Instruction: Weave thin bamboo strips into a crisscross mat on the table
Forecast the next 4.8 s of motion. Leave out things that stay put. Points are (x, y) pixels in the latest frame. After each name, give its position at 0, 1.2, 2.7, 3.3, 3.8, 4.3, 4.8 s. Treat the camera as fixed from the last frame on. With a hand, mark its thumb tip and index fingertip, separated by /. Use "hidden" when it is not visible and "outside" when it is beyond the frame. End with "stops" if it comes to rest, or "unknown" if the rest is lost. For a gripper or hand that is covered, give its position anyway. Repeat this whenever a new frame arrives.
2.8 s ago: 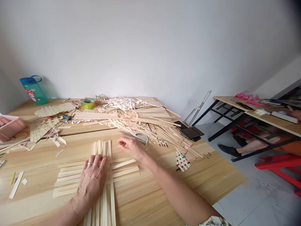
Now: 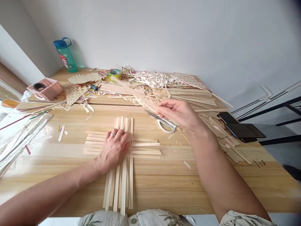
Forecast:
cross-shaped woven bamboo mat: (122, 148) (122, 148) (122, 148) (122, 148) (120, 150) (134, 136) (136, 138)
thin flat bamboo strip: (143, 100) (112, 129) (115, 130) (116, 126) (119, 124) (129, 106) (132, 97)
left hand: (126, 141)/(129, 134) (101, 125)/(93, 130) (109, 135)/(107, 136) (108, 133)/(106, 132) (110, 131)/(107, 130) (128, 113)/(121, 111) (133, 108)/(125, 108)
right hand: (156, 109)/(156, 109) (139, 127)/(138, 127) (132, 129)/(131, 120) (133, 126)/(137, 117) (125, 134)/(122, 125) (140, 121)/(140, 116) (148, 118)/(140, 109)

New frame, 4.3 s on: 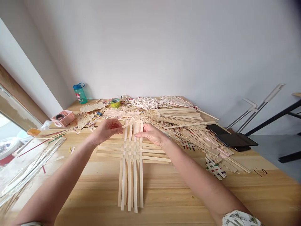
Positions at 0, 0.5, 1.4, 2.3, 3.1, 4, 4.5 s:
cross-shaped woven bamboo mat: (132, 151) (134, 153) (125, 138) (135, 158) (140, 154) (140, 157) (140, 159)
thin flat bamboo strip: (125, 126) (128, 119) (114, 106) (130, 121) (123, 125) (114, 134) (113, 134)
left hand: (125, 131)/(120, 130) (128, 127)/(123, 128) (115, 118)/(112, 121) (130, 130)/(125, 132) (120, 129)/(121, 135) (124, 136)/(125, 138) (125, 134)/(123, 138)
right hand: (134, 136)/(135, 133) (139, 133)/(134, 127) (139, 127)/(139, 116) (134, 134)/(132, 130) (136, 128)/(139, 127) (133, 132)/(134, 130) (131, 133)/(133, 133)

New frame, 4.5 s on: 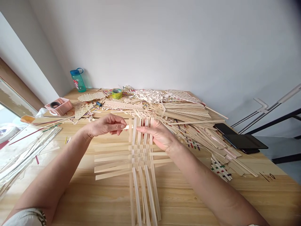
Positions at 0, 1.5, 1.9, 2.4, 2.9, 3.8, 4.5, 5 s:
thin flat bamboo strip: (113, 127) (112, 134) (113, 133) (115, 131) (114, 131) (115, 132) (114, 131) (112, 134)
left hand: (128, 128)/(125, 132) (127, 133)/(125, 137) (128, 133)/(123, 139) (131, 132)/(126, 137) (130, 133)/(127, 136) (132, 136)/(131, 137) (130, 133)/(129, 135) (130, 136)/(123, 139)
right hand: (135, 128)/(136, 127) (135, 131)/(136, 129) (135, 129)/(136, 129) (138, 127)/(139, 128) (137, 129)/(135, 127) (135, 128)/(135, 130) (137, 132)/(132, 129) (134, 131)/(133, 132)

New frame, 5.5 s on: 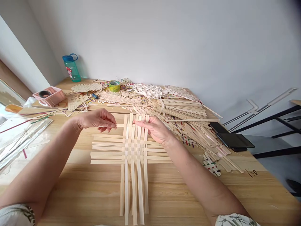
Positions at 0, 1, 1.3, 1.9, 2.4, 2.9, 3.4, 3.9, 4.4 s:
thin flat bamboo strip: (110, 125) (110, 127) (110, 127) (112, 126) (113, 127) (112, 128) (114, 127) stops
right hand: (135, 122)/(134, 123) (135, 125)/(135, 125) (136, 125)/(134, 124) (136, 124)/(136, 125) (135, 123)/(136, 127) (136, 131)/(135, 129) (137, 127)/(139, 128) (138, 121)/(134, 125) (139, 123)/(139, 124)

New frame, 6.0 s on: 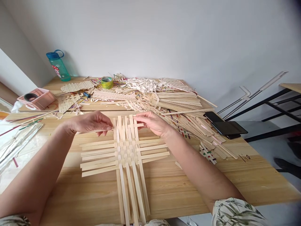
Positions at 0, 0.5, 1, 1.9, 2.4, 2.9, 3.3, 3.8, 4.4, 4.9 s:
thin flat bamboo strip: (113, 127) (120, 130) (121, 131) (121, 133) (118, 135) stops
left hand: (111, 129)/(106, 135) (112, 132)/(110, 136) (114, 134)/(112, 137) (113, 136)/(113, 138) (108, 132)/(109, 133) (116, 142)/(118, 139) (116, 141)/(118, 138) stops
right hand: (133, 118)/(131, 121) (134, 121)/(140, 127) (135, 124)/(142, 130) (132, 124)/(136, 130) (136, 124)/(133, 122) (127, 144)/(128, 137) (127, 143)/(128, 135) stops

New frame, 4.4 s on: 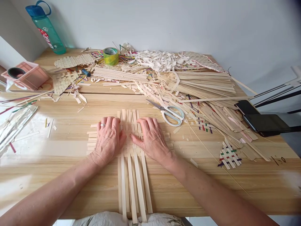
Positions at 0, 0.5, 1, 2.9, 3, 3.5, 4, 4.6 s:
left hand: (121, 131)/(121, 125) (120, 130)/(121, 125) (119, 131)/(125, 126) (121, 132)/(127, 127) (121, 133)/(127, 127) (121, 133)/(127, 128) (120, 132)/(127, 124) (116, 125)/(116, 111)
right hand: (133, 133)/(135, 125) (132, 133)/(134, 123) (131, 118)/(129, 120) (135, 111)/(135, 116) (136, 111)/(135, 115) (129, 114)/(133, 119) (129, 111)/(128, 113) (126, 112)/(125, 111)

